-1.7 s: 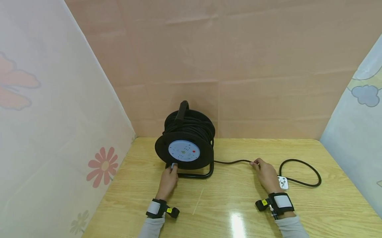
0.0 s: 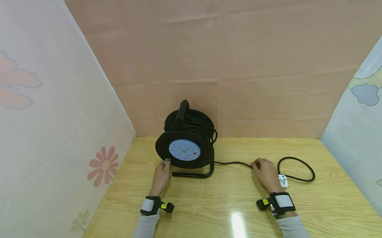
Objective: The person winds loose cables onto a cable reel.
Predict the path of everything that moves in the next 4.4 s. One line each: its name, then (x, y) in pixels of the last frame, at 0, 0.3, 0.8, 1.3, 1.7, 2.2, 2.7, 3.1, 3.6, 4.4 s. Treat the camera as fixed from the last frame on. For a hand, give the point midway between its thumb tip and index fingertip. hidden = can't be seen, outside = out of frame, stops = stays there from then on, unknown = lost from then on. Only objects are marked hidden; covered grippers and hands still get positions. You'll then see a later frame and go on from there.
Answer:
white plug on black cable: (283, 180) (283, 180) (283, 180) hidden hidden hidden (270, 178) (270, 177) (268, 176) (262, 177)
left hand: (171, 167) (170, 166) (168, 165) (168, 164) (168, 164) (167, 163) (166, 162) (165, 160) (164, 159) (163, 154)
right hand: (256, 167) (257, 167) (257, 165) (263, 165) (274, 167) (280, 167) (279, 168) (280, 167) (279, 165) (270, 163)

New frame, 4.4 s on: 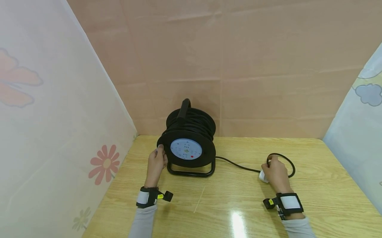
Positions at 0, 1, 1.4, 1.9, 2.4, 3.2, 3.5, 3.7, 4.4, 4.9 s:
white plug on black cable: (263, 177) (256, 176) stops
left hand: (164, 153) (165, 148) (166, 147) (167, 146) (169, 144) (176, 143) (179, 142) (181, 143) (185, 142) (190, 144)
right hand: (272, 162) (263, 163) (260, 163) (258, 163) (259, 160) (259, 159) (259, 159) stops

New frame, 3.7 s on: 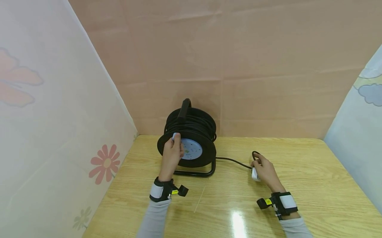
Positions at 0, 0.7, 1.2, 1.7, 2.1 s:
left hand: (181, 143) (186, 142) (190, 144) (194, 145) (196, 146)

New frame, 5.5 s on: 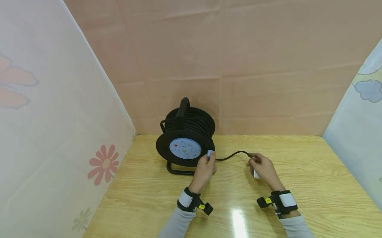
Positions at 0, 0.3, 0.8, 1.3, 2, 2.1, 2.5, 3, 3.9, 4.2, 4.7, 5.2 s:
white plug on black cable: hidden (255, 174) (254, 174) (253, 174) (251, 167) (250, 167) (247, 167) (242, 169) (236, 166) (234, 165) (227, 165) (220, 165)

